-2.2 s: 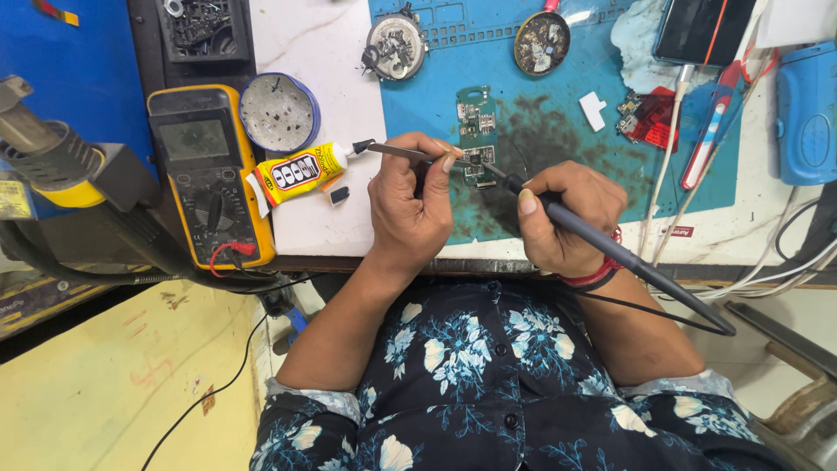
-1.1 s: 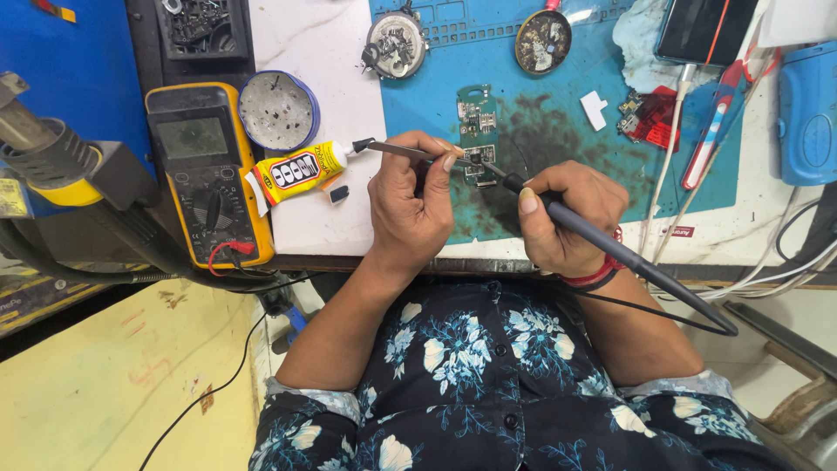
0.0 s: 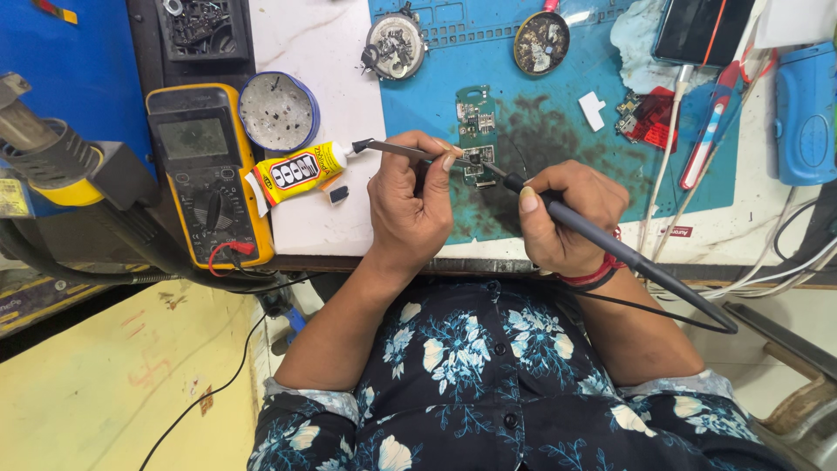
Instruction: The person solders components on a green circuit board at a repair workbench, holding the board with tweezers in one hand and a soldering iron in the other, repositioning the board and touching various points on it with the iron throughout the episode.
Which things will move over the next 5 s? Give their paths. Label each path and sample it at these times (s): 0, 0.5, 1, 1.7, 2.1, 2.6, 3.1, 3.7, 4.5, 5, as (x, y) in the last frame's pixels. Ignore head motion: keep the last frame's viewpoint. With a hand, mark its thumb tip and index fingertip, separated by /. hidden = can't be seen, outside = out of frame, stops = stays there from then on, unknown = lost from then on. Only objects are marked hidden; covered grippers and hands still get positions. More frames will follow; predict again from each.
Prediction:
green circuit board: (477, 137) (477, 137) (477, 137) (477, 137) (477, 137) (469, 149) (465, 162) (492, 156) stops
grey soldering iron: (588, 230) (597, 229) (589, 230) (587, 232) (591, 231) (513, 236) (486, 216) (551, 197) (573, 223) (573, 223)
metal tweezers: (418, 154) (415, 151) (414, 151) (412, 152) (412, 152) (372, 162) (350, 170) (382, 150) (406, 143) (405, 144)
left hand: (446, 155)/(435, 146) (445, 152)/(434, 143) (442, 151)/(431, 142) (442, 151)/(431, 144) (442, 153)/(431, 144) (396, 160)/(377, 151) (348, 166)/(332, 155) (411, 151)/(396, 139) (432, 144)/(421, 135) (431, 143)/(422, 136)
right hand: (526, 187)/(537, 190) (532, 186)/(541, 185) (528, 184)/(534, 187) (525, 185)/(533, 187) (530, 184)/(536, 183) (503, 207)/(489, 186) (481, 195)/(456, 161) (511, 175)/(548, 140) (508, 180)/(520, 180) (507, 181)/(519, 180)

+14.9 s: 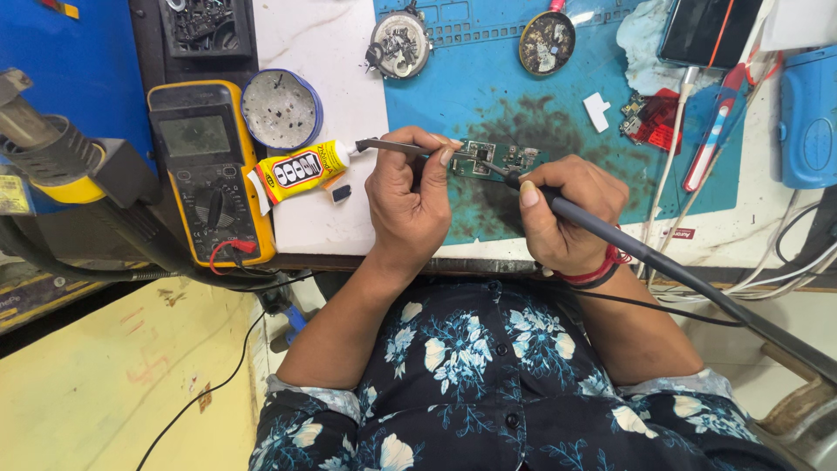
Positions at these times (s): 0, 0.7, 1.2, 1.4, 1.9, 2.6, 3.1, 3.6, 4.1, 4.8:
green circuit board: (498, 161) (498, 161) (498, 161) (498, 161) (490, 159) (477, 139) (476, 142) (465, 123) stops
grey soldering iron: (592, 225) (591, 226) (598, 228) (576, 220) (525, 196) (520, 159) (502, 198) (564, 121) (580, 167) (647, 112)
metal tweezers: (418, 150) (418, 150) (394, 190) (400, 225) (392, 205) (386, 165) (378, 204) (229, 144) (236, 123) (317, 146)
left hand: (443, 150)/(434, 141) (443, 150)/(434, 141) (425, 185)/(411, 175) (427, 209)/(417, 202) (426, 195)/(416, 179) (418, 159)/(409, 147) (405, 196)/(394, 184) (261, 126)/(251, 115) (263, 107)/(258, 99) (353, 137)/(342, 129)
right hand: (526, 181)/(532, 184) (529, 180)/(535, 184) (547, 177)/(556, 160) (535, 174)/(542, 149) (488, 185)/(509, 142) (478, 150)/(500, 94) (474, 184)/(490, 144) (574, 94)/(545, 57) (565, 130)/(566, 107) (640, 92)/(612, 79)

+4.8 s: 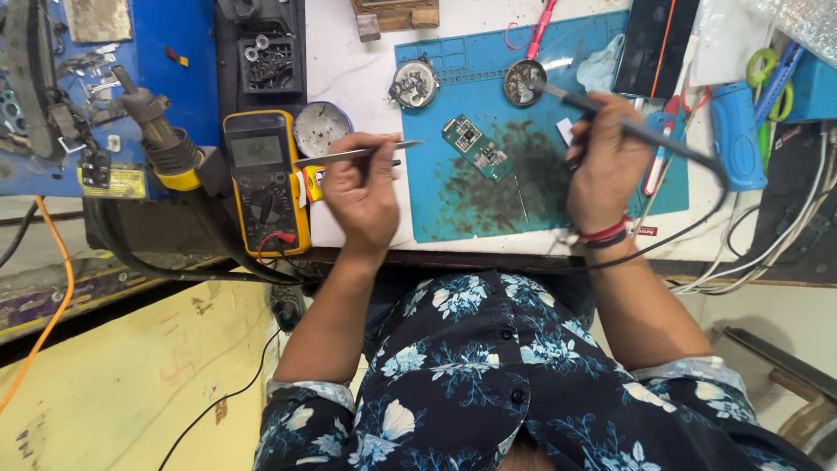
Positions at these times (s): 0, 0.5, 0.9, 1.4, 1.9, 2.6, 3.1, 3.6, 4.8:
grey soldering iron: (623, 126) (592, 151) (566, 169) (558, 158) (552, 163) (551, 166) (556, 165) stops
metal tweezers: (358, 153) (410, 137) (411, 127) (410, 122) (408, 122) (408, 123) (414, 124) stops
left hand: (387, 146)/(378, 140) (440, 132)/(436, 129) (440, 123)/(435, 119) (439, 119)/(432, 113) (436, 118)/(431, 112) (435, 119)/(430, 113) (442, 121)/(438, 115) stops
right hand: (614, 109)/(593, 101) (563, 131)/(562, 130) (515, 144)/(521, 141) (506, 136)/(512, 131) (501, 139)/(508, 135) (500, 141)/(506, 136) (508, 138)/(513, 134) stops

